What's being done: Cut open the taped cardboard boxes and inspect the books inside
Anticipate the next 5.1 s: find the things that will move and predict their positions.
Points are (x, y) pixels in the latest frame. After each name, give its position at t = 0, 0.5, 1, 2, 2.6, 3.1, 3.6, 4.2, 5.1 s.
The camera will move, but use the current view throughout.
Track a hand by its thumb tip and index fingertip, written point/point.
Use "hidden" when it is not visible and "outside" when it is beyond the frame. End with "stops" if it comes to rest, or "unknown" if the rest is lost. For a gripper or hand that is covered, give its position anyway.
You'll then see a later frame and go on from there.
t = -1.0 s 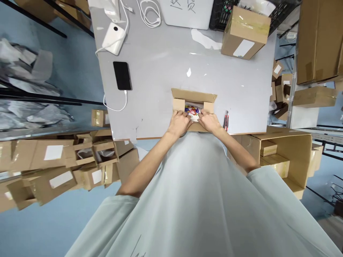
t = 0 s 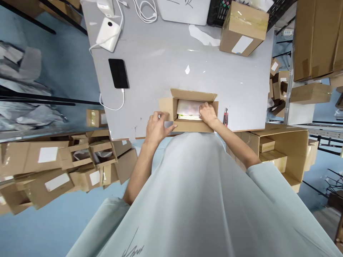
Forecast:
small opened cardboard box: (192, 111) (191, 115) (196, 118) (195, 112) (197, 112) (194, 116) (195, 115) (188, 109) hidden
children's math book: (189, 115) (186, 116) (195, 123) (202, 118) (195, 120) (191, 123) (195, 120) (218, 115) (193, 90)
translucent packing wrap: (189, 108) (189, 108) (196, 116) (201, 112) (196, 112) (195, 115) (198, 114) (195, 110) hidden
left hand: (174, 125)/(170, 116) (178, 124)/(178, 112) (190, 117)/(194, 111) (192, 115)/(195, 111) (189, 114)/(193, 110) (187, 113)/(189, 114) (193, 115)/(196, 118) (201, 117)/(203, 107) (186, 99)/(183, 100)
right hand: (200, 114)/(199, 110) (200, 112)/(199, 113) (200, 123)/(198, 124) (205, 109)/(206, 113) (202, 119)/(197, 118) (196, 124)/(194, 126) (199, 123)/(197, 124) (231, 115)/(222, 114) (204, 110)/(200, 100)

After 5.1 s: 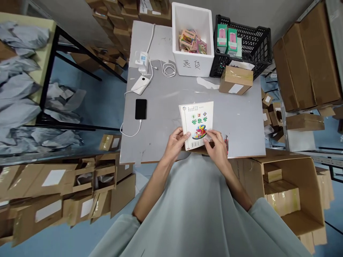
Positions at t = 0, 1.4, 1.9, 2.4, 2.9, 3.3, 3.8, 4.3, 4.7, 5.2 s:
children's math book: (197, 125) (202, 130) (203, 129) (203, 131) (204, 123) (207, 127) (207, 127) (206, 121) (201, 131) (203, 130)
left hand: (191, 132)/(189, 131) (187, 133)/(184, 131) (185, 135)/(181, 133) (196, 141)/(193, 138) (202, 142)/(202, 137) (191, 134)/(187, 127) (197, 136)/(196, 136) (203, 144)/(206, 139) (188, 134)/(187, 132) (196, 135)/(193, 138)
right hand: (205, 139)/(203, 131) (212, 135)/(208, 132) (214, 133)/(209, 130) (213, 132)/(208, 129) (195, 138)/(201, 128) (214, 132)/(212, 126) (213, 131)/(214, 124) (201, 135)/(198, 129) (213, 136)/(206, 132) (215, 132)/(213, 126)

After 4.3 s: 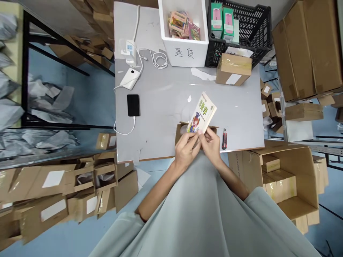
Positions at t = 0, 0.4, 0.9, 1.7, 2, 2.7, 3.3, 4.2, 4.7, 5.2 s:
children's math book: (202, 116) (197, 126) (198, 124) (204, 125) (204, 125) (195, 121) (200, 126) (199, 130) (200, 129) (200, 121)
left hand: (200, 139)/(203, 134) (183, 130)/(183, 127) (192, 131)/(189, 134) (188, 130)/(184, 123) (192, 132)/(191, 134) (203, 139)/(203, 136) (185, 131)/(183, 130) (183, 128)/(184, 126) (175, 121)/(184, 126) (189, 129)/(190, 121)
right hand: (197, 131)/(194, 125) (210, 131)/(202, 127) (212, 127)/(210, 120) (211, 130)/(208, 128) (212, 128)/(209, 126) (196, 133)/(195, 127) (210, 131)/(203, 128) (218, 127)/(210, 126) (223, 122)/(211, 128) (216, 119)/(216, 108)

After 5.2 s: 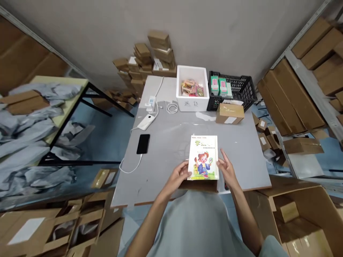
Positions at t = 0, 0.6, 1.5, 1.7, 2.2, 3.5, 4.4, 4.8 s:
small opened cardboard box: (199, 183) (199, 183) (201, 175) (198, 176) (159, 212) outside outside (90, 218)
children's math book: (203, 157) (194, 97) (197, 86) stops
left hand: (194, 170)/(195, 161) (183, 102)/(178, 96) (187, 177)/(183, 175) (184, 184)/(179, 180) (153, 233)/(144, 231) outside unknown
right hand: (218, 160)/(218, 148) (202, 104)/(202, 104) (214, 181)/(215, 175) (211, 180)/(213, 173) (179, 198)/(182, 187) outside outside outside

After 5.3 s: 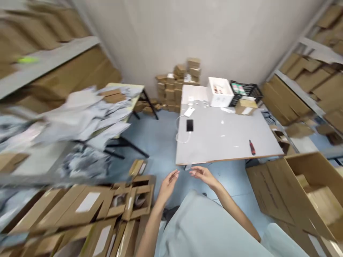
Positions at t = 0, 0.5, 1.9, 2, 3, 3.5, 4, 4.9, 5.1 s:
taped cardboard box: (313, 198) (313, 198) (313, 198) (313, 198) (289, 203) (288, 199) (302, 185) (240, 137) (236, 139)
cardboard box with yellowish tape: (320, 196) (320, 196) (320, 196) (320, 196) (304, 200) (302, 196) (319, 180) (255, 132) (251, 134)
left hand: (179, 174)/(179, 171) (237, 155)/(233, 155) (321, 182)/(312, 183) (315, 181)/(308, 182) (293, 189)/(289, 188) (294, 186)/(290, 186) (313, 167)/(307, 169) (254, 120)/(249, 122) (248, 123)/(245, 125)
right hand: (191, 172)/(190, 170) (242, 156)/(236, 155) (318, 189)/(313, 190) (320, 194)/(316, 195) (307, 210)/(309, 219) (314, 206)/(311, 207) (335, 193)/(331, 190) (264, 134)/(262, 138) (260, 134)/(258, 139)

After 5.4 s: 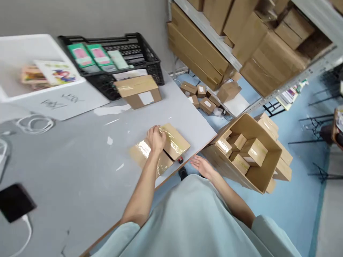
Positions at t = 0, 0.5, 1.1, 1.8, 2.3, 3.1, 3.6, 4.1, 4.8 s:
taped cardboard box: (148, 157) (151, 164) stops
taped cardboard box with label: (253, 153) (253, 153) (253, 153) (251, 154) (251, 155) (249, 156) (250, 157) (249, 155) (197, 129)
left hand: (162, 131)/(161, 126) (223, 149)/(224, 147) (247, 156)/(247, 153) (242, 157)/(245, 153) (245, 156)/(243, 150) (245, 159)/(240, 153) (242, 159)/(239, 155) (240, 152)/(237, 149) (198, 145)/(196, 139)
right hand: (194, 157)/(194, 157) (243, 172)/(245, 167) (260, 164)/(262, 163) (253, 160)/(256, 162) (254, 161)/(256, 165) (249, 153)/(251, 151) (249, 160)/(251, 151) (247, 161)/(256, 154) (195, 138)/(202, 124)

